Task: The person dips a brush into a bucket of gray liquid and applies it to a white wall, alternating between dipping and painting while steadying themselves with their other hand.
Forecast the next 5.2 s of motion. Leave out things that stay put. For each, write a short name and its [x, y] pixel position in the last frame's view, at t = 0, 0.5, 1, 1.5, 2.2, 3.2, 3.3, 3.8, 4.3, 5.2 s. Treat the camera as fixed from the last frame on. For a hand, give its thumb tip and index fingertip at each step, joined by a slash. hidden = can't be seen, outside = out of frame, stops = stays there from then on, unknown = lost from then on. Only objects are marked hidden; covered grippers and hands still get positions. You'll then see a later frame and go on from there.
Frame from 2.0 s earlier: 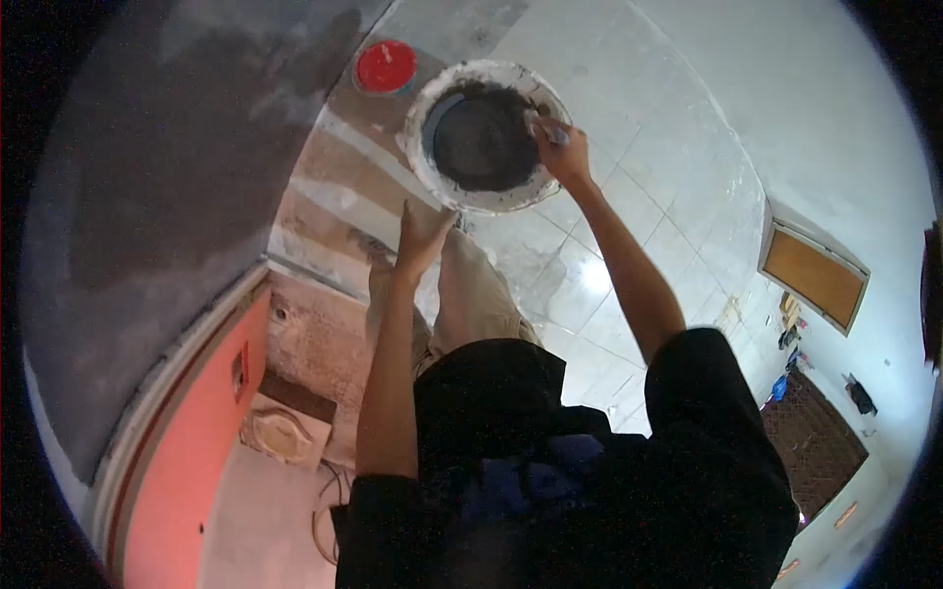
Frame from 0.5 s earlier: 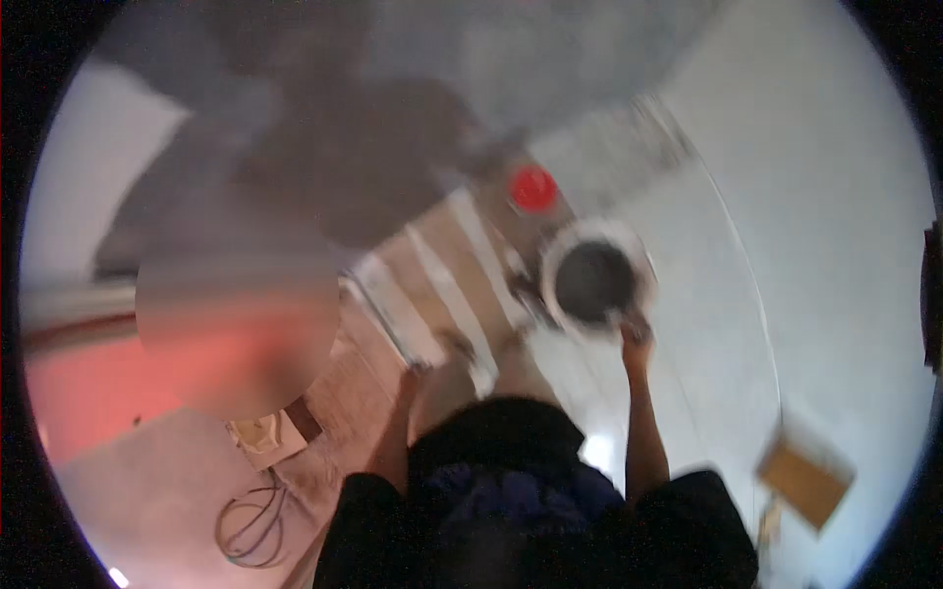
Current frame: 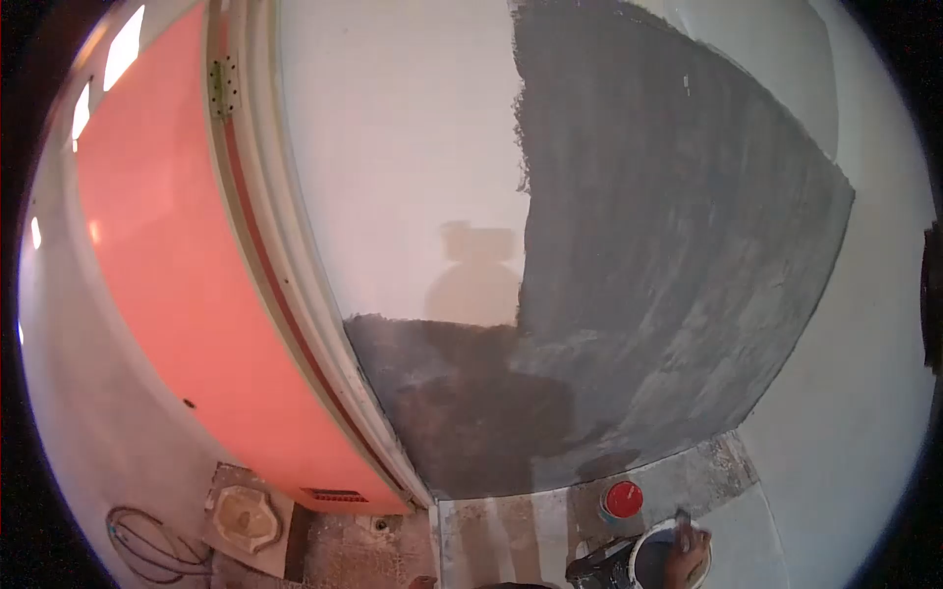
paintbrush with blue-and-white patterned handle: [684, 530] [615, 325] [537, 341] [532, 342] [529, 321] [528, 344] [533, 337] [541, 330] [552, 286] [547, 292]
left hand: [434, 580]/[434, 577] [405, 410]/[398, 394] [384, 223]/[357, 189] [383, 232]/[361, 197] [389, 351]/[364, 327] [401, 352]/[374, 323] [401, 353]/[373, 324] [400, 351]/[374, 323] [380, 355]/[358, 327] [368, 357]/[342, 326]
right hand: [679, 535]/[685, 526] [613, 334]/[608, 322] [539, 354]/[528, 333] [537, 356]/[526, 334] [527, 332]/[518, 314] [534, 355]/[526, 339] [537, 346]/[528, 330] [542, 336]/[536, 323] [549, 292]/[544, 281] [544, 298]/[539, 286]

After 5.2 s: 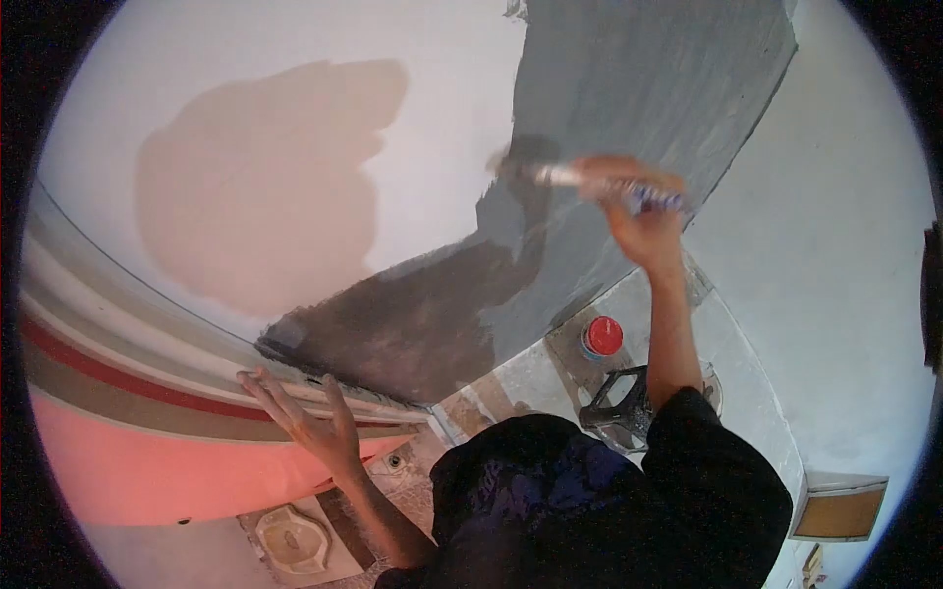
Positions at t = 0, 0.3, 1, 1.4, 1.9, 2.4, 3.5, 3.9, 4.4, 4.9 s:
paintbrush with blue-and-white patterned handle: [589, 181] [525, 231] [505, 254] [533, 268] [552, 200] [558, 201] [565, 255] [557, 264] [550, 231] [545, 200]
right hand: [581, 190]/[576, 175] [535, 234]/[524, 223] [515, 260]/[505, 249] [535, 269]/[519, 255] [555, 216]/[538, 197] [568, 214]/[550, 200] [562, 261]/[558, 253] [554, 278]/[551, 259] [563, 246]/[545, 233] [558, 208]/[540, 198]

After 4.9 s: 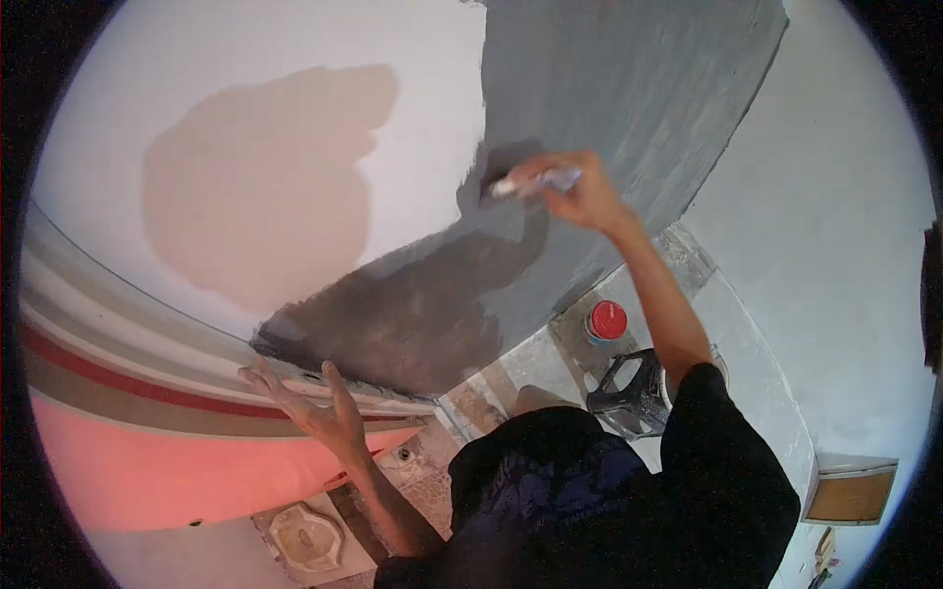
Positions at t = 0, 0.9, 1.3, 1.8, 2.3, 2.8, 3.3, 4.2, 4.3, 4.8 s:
paintbrush with blue-and-white patterned handle: [526, 183] [716, 380] [697, 370] [681, 369] [713, 377] [710, 351] [583, 256] [522, 197] [521, 185] [534, 142]
left hand: [321, 365]/[262, 358] [636, 356]/[631, 333] [677, 398]/[667, 370] [678, 404]/[663, 379] [608, 411]/[596, 397] [549, 425]/[527, 412] [474, 405]/[450, 389] [436, 413]/[417, 396] [437, 413]/[418, 396] [433, 403]/[415, 386]
right hand: [540, 190]/[521, 181] [713, 374]/[713, 378] [693, 375]/[693, 367] [680, 377]/[677, 365] [717, 380]/[715, 380] [711, 355]/[711, 349] [590, 261]/[587, 254] [531, 204]/[519, 194] [535, 193]/[517, 180] [546, 152]/[526, 133]

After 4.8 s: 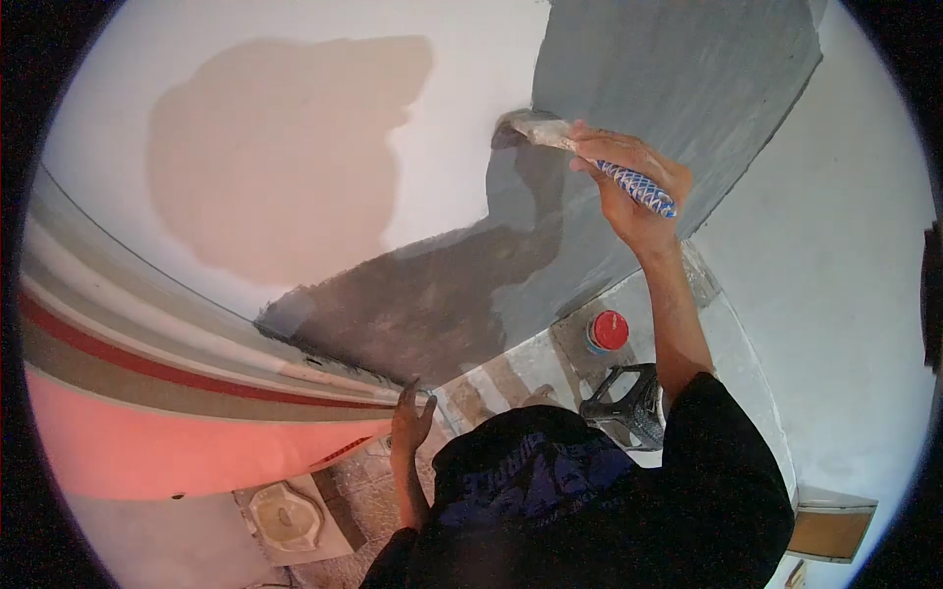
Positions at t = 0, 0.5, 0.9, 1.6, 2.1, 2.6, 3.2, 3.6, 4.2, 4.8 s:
paintbrush with blue-and-white patterned handle: [584, 152] [611, 130] [555, 224] [561, 209] [566, 191] [600, 173] [587, 172] [579, 197] [551, 192] [535, 234]
left hand: [434, 399]/[416, 379] [439, 404]/[421, 385] [439, 409]/[422, 391] [438, 412]/[422, 394] [435, 411]/[419, 396] [430, 409]/[413, 392] [429, 416]/[414, 401] [428, 422]/[414, 406] [430, 415]/[415, 398] [425, 422]/[410, 406]
right hand: [592, 163]/[578, 141] [614, 149]/[608, 123] [568, 227]/[555, 218] [571, 220]/[563, 203] [576, 206]/[568, 182] [582, 185]/[591, 167] [571, 187]/[581, 177] [566, 217]/[570, 197] [562, 208]/[550, 186] [554, 243]/[535, 230]

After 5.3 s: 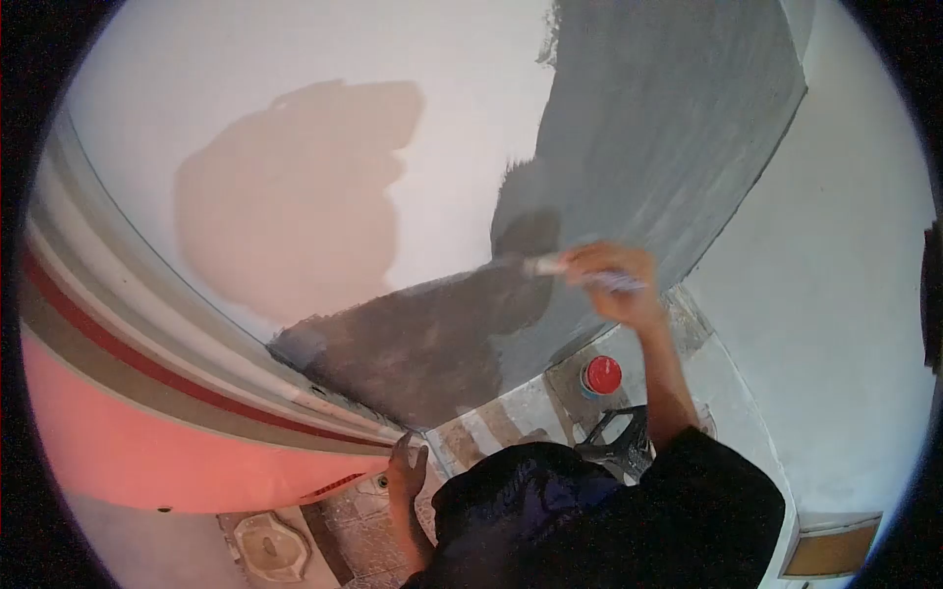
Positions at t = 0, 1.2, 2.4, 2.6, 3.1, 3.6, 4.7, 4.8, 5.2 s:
paintbrush with blue-and-white patterned handle: [575, 269] [616, 131] [570, 208] [548, 275] [631, 149] [588, 184] [704, 449] [701, 437] [678, 425]
left hand: [425, 449]/[408, 435] [430, 456]/[414, 440] [435, 456]/[420, 439] [428, 454]/[413, 436] [440, 462]/[425, 445] [447, 464]/[432, 446] [636, 463]/[634, 447] [650, 448]/[646, 429] [670, 441]/[660, 413]
right hand: [581, 274]/[572, 268] [612, 139]/[607, 129] [567, 223]/[562, 209] [556, 272]/[547, 264] [628, 166]/[624, 151] [594, 189]/[586, 178] [706, 445]/[702, 443] [701, 436]/[700, 434] [674, 430]/[677, 419]

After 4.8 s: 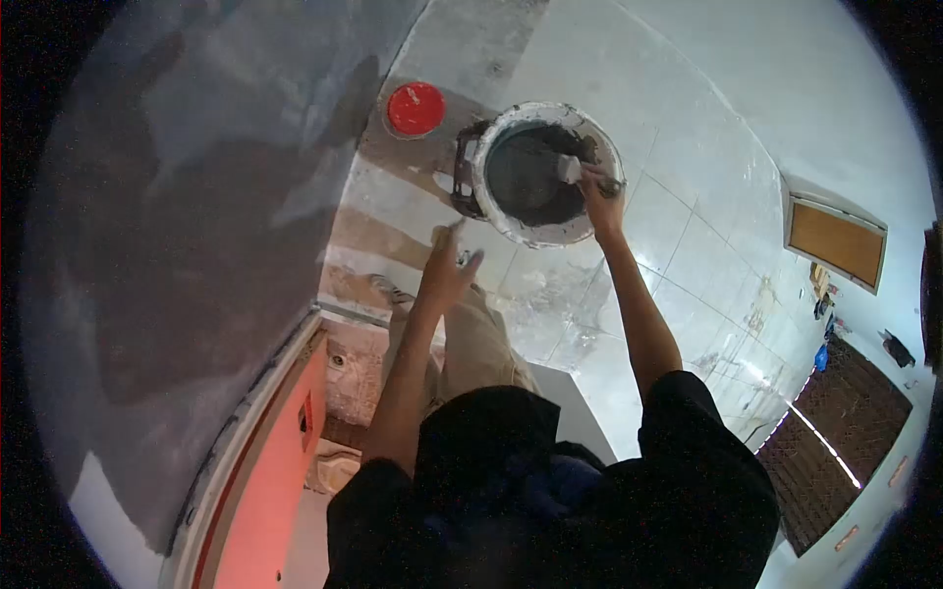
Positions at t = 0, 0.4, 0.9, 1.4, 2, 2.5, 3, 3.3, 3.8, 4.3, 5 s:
paintbrush with blue-and-white patterned handle: [585, 174] [540, 152] [537, 151] [549, 158] [555, 198] [543, 195] [546, 259] hidden hidden hidden hidden
left hand: [482, 256]/[462, 221] [524, 207]/[480, 170] [526, 212]/[478, 167] [509, 219]/[472, 176] [386, 337]/[363, 319] [325, 386]/[302, 368] [274, 436]/[256, 411] [246, 491]/[217, 476] unknown
right hand: [583, 174]/[581, 167] [538, 162]/[534, 142] [535, 157]/[534, 148] [544, 167]/[545, 156] [549, 199]/[550, 182] [529, 195]/[543, 185] [548, 272]/[552, 255] unknown

